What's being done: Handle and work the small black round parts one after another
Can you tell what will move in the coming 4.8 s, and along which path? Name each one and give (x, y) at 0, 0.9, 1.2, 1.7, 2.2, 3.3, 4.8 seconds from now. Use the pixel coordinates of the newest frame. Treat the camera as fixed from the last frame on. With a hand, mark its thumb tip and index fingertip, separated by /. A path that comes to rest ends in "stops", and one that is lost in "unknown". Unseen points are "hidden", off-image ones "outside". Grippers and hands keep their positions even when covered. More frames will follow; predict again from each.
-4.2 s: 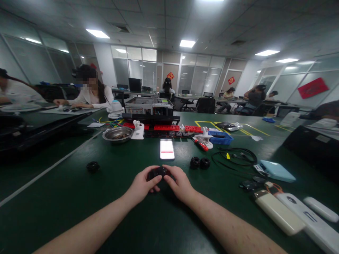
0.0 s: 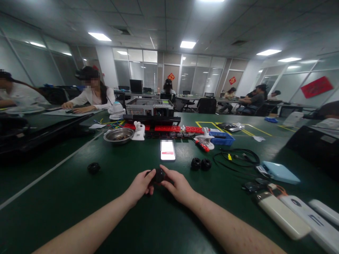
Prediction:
left hand: (157, 169)/(158, 177) (157, 170)/(160, 177) (161, 176)/(161, 172) (161, 181)/(160, 166) (159, 173)/(159, 172) (162, 186)/(163, 170) (159, 173)/(159, 175)
right hand: (163, 183)/(160, 166) (164, 182)/(160, 169) (163, 181)/(163, 164) (166, 175)/(168, 184) (164, 180)/(162, 170) (167, 173)/(167, 183) (164, 183)/(161, 168)

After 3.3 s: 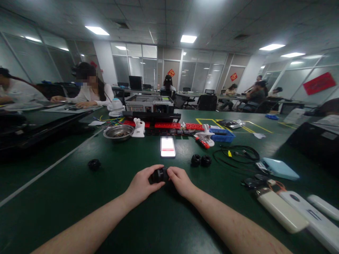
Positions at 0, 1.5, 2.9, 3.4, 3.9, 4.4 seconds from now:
left hand: (162, 182)/(163, 166) (159, 169)/(160, 171) (160, 180)/(162, 165) (158, 168)/(159, 168) (161, 179)/(162, 167) (161, 176)/(162, 166)
right hand: (167, 169)/(168, 179) (164, 179)/(161, 164) (167, 169)/(164, 170) (164, 178)/(163, 164) (172, 156)/(172, 150) (167, 141)/(167, 141)

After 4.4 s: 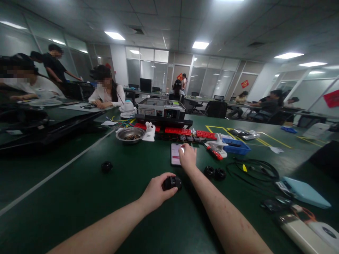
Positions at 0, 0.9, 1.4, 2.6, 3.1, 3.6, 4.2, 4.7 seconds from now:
black round plastic part: (172, 183) (180, 195) (176, 191) (176, 192) (176, 192) (174, 189) (175, 192) (177, 192)
left hand: (175, 188)/(176, 177) (179, 188)/(180, 189) (180, 198)/(179, 177) (176, 184)/(179, 184) (180, 199)/(179, 176) (177, 187)/(176, 183) (175, 181)/(179, 187) (181, 199)/(179, 178)
right hand: (180, 150)/(179, 149) (180, 207)/(181, 179) (183, 194)/(182, 192) (180, 204)/(180, 187) (184, 189)/(185, 199) (180, 200)/(180, 183) (183, 198)/(180, 184) (186, 188)/(182, 191)

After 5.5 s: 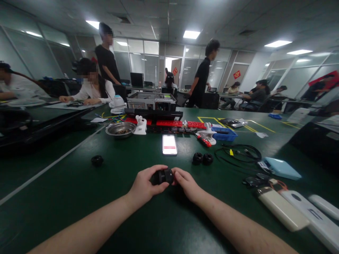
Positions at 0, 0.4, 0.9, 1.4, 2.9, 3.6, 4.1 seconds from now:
left hand: (167, 182)/(167, 169) (168, 179)/(168, 165) (168, 178)/(168, 169) (169, 179)/(168, 169) (167, 184)/(168, 169) (166, 177)/(165, 166) (171, 191)/(169, 167)
right hand: (174, 174)/(169, 177) (172, 179)/(170, 178) (174, 176)/(171, 165) (169, 182)/(172, 179) (174, 170)/(174, 183) (174, 171)/(169, 170) (169, 184)/(166, 172)

